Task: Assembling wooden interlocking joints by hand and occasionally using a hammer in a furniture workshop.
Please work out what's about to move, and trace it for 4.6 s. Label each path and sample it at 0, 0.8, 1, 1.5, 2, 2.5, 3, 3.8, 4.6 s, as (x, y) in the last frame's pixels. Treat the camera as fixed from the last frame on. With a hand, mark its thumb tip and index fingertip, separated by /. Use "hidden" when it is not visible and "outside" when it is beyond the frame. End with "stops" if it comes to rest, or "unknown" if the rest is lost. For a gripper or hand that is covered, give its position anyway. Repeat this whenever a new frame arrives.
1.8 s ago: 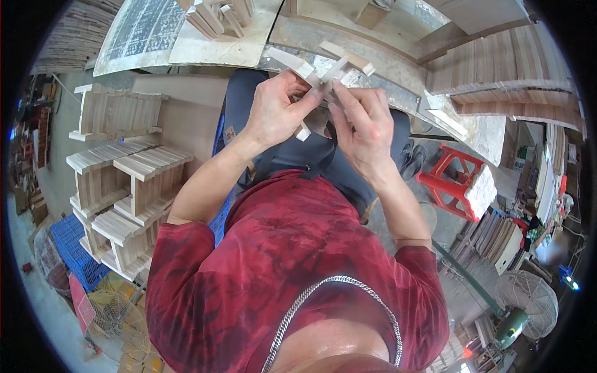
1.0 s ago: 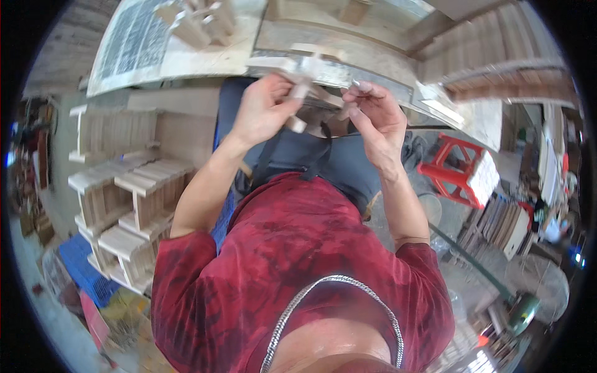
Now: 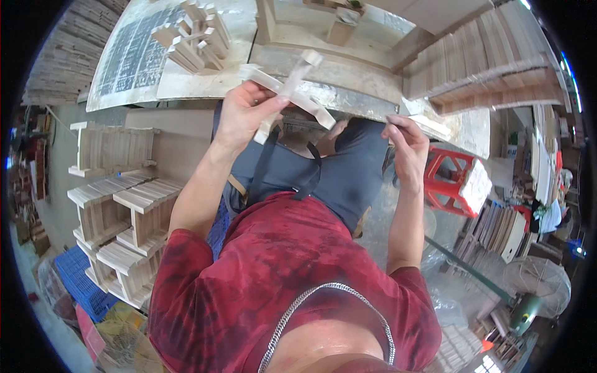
four-legged wooden cross stand: (286, 91) (264, 98) (265, 91) outside (184, 18) (197, 25) (198, 23) (202, 17) (207, 21)
nested stack of wooden cross stands: (193, 39) (193, 39) (193, 39) (196, 39) (206, 48) (208, 47) (210, 48) (213, 42) (215, 44)
left hand: (282, 100)/(282, 88) (254, 110)/(250, 93) (244, 103)/(239, 91) (204, 62)/(176, 54) (202, 65)/(181, 53) (202, 66)/(181, 53) (202, 66)/(182, 52) (208, 65)/(187, 52) (208, 67)/(187, 53)
right hand: (390, 128)/(390, 115) (294, 90)/(290, 68) (293, 57)/(281, 54) outside outside outside/(216, 4) (217, 2)/(219, 4) outside outside

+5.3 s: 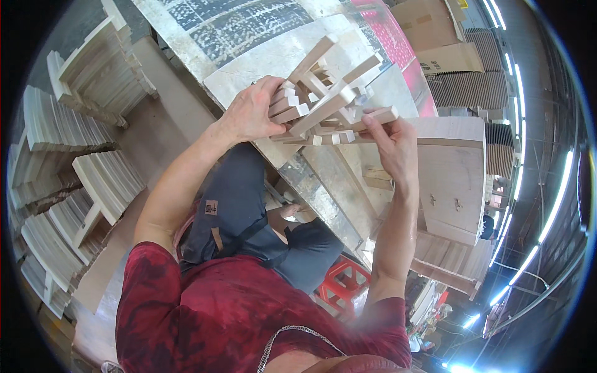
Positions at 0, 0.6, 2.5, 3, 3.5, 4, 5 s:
four-legged wooden cross stand: (331, 95) (318, 106) (374, 66) (365, 60) (359, 58) stops
nested stack of wooden cross stands: (312, 115) (314, 119) (371, 76) (365, 68) (353, 72) stops
H-shaped wooden frame piece: hidden hidden hidden (480, 281) (488, 268) (370, 238) (340, 214)
H-shaped wooden frame piece: hidden hidden hidden hidden hidden (108, 251) (149, 209)
left hand: (282, 124)/(282, 81) (295, 146)/(278, 84) (322, 71)/(310, 40) (312, 57)/(312, 36) (250, 64)/(235, 29) (126, 222)/(112, 199) (168, 238)/(170, 218)
right hand: (366, 117)/(363, 115) (353, 128)/(352, 121) (375, 280)/(385, 274) (477, 294)/(487, 288) (480, 278)/(480, 276) (363, 255)/(367, 237) (333, 231)/(331, 219)

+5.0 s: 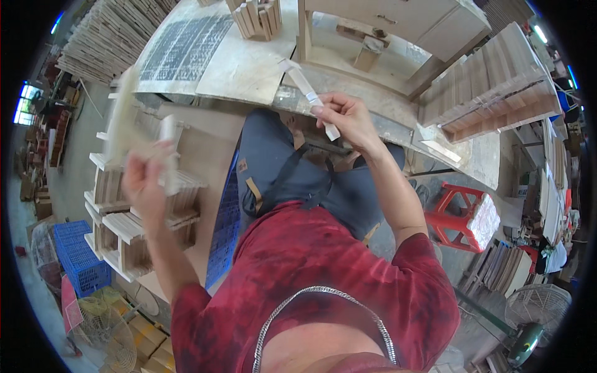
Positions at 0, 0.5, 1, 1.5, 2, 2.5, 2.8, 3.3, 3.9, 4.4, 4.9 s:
H-shaped wooden frame piece: (311, 96) (341, 115) (341, 112) (339, 116) (347, 125) (364, 100) (362, 59) (368, 45) (370, 44) (253, 72) (235, 62)
H-shaped wooden frame piece: (143, 140) (343, 120) (340, 117) (341, 119) (349, 127) (361, 100) (361, 59) (365, 45) (367, 44) (253, 72) (235, 62)
left hand: (160, 157)/(160, 147) (328, 135)/(324, 125) (327, 128)/(323, 130) (325, 129)/(321, 129) (340, 142)/(338, 131) (337, 121)/(340, 107) (342, 73)/(333, 70) (353, 52)/(341, 51) (355, 53)/(346, 49) (233, 64)/(245, 78) (152, 212)/(149, 208)
right hand: (315, 113)/(311, 107) (344, 136)/(346, 135) (338, 133)/(339, 130) (335, 133)/(337, 134) (349, 132)/(361, 108) (363, 96)/(354, 110) (377, 86)/(378, 87) (377, 64)/(387, 71) (379, 64)/(389, 71) (313, 93)/(291, 78) (266, 69)/(273, 60)

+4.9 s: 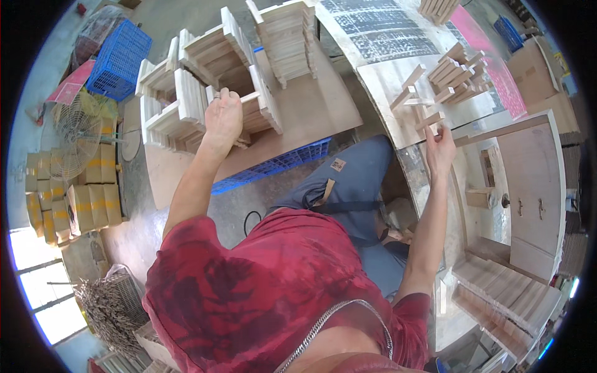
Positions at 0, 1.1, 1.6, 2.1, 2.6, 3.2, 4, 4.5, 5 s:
H-shaped wooden frame piece: (243, 99) (433, 126) (438, 258) (441, 232) (439, 239) (444, 187) (429, 101) (413, 104) (426, 100)
H-shaped wooden frame piece: hidden hidden (446, 238) (440, 232) (439, 239) (444, 190) (429, 101) (413, 104) (426, 100)
left hand: (234, 105)/(235, 99) (416, 130)/(424, 131) (414, 240)/(429, 234) (433, 226)/(432, 222) (431, 237)/(433, 231) (429, 175)/(442, 170) (396, 112)/(401, 96) (397, 107)/(392, 93) (229, 107)/(221, 94)

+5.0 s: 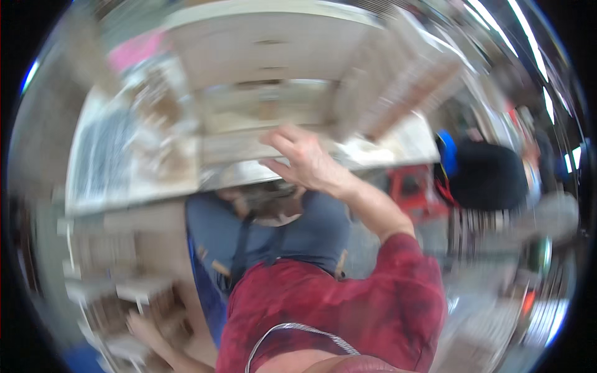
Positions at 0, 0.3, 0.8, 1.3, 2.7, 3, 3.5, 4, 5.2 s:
H-shaped wooden frame piece: hidden hidden hidden (289, 191) (290, 188) (296, 182) (290, 145) (294, 91) (166, 108)
H-shaped wooden frame piece: hidden (476, 64) (488, 62) (319, 183) (289, 189) (295, 182) (290, 145) (297, 91) (166, 108)
left hand: (144, 306)/(132, 307) (141, 247)/(135, 242) (131, 221)/(132, 206) (271, 212)/(274, 191) (285, 192)/(284, 185) (290, 186)/(286, 181) (285, 145)/(287, 147) (284, 103)/(276, 102) (175, 152)/(160, 151)
right hand: (280, 151)/(279, 135) (484, 84)/(483, 64) (480, 83)/(484, 80) (326, 199)/(322, 193) (295, 196)/(292, 201) (296, 177)/(298, 187) (305, 172)/(314, 163) (308, 106)/(317, 108) (191, 105)/(190, 99)

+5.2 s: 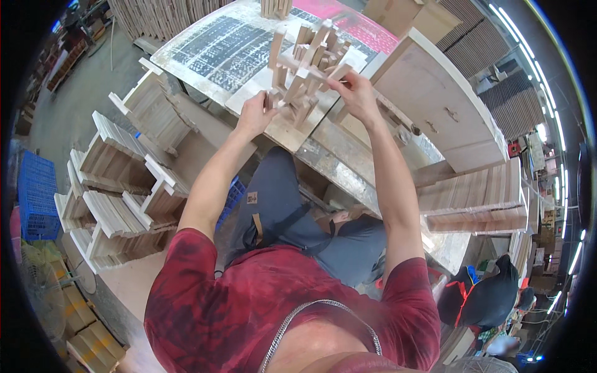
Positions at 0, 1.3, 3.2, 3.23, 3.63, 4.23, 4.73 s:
H-shaped wooden frame piece: (304, 69) (288, 90) stops
H-shaped wooden frame piece: (304, 69) (288, 90) stops
H-shaped wooden frame piece: hidden hidden (344, 206) (345, 208) (352, 204) (385, 169) (400, 133)
H-shaped wooden frame piece: hidden hidden (344, 205) (344, 206) (352, 205) (385, 169) (403, 135)
left hand: (276, 107)/(263, 95) (259, 125)/(239, 100) (337, 214)/(336, 209) (338, 214)/(340, 207) (347, 207)/(350, 199) (372, 169)/(368, 163) (386, 134)/(379, 129)
right hand: (329, 85)/(328, 79) (517, 213)/(525, 200) (343, 220)/(342, 213) (344, 221)/(343, 213) (354, 202)/(354, 203) (390, 184)/(392, 185) (408, 148)/(412, 153)

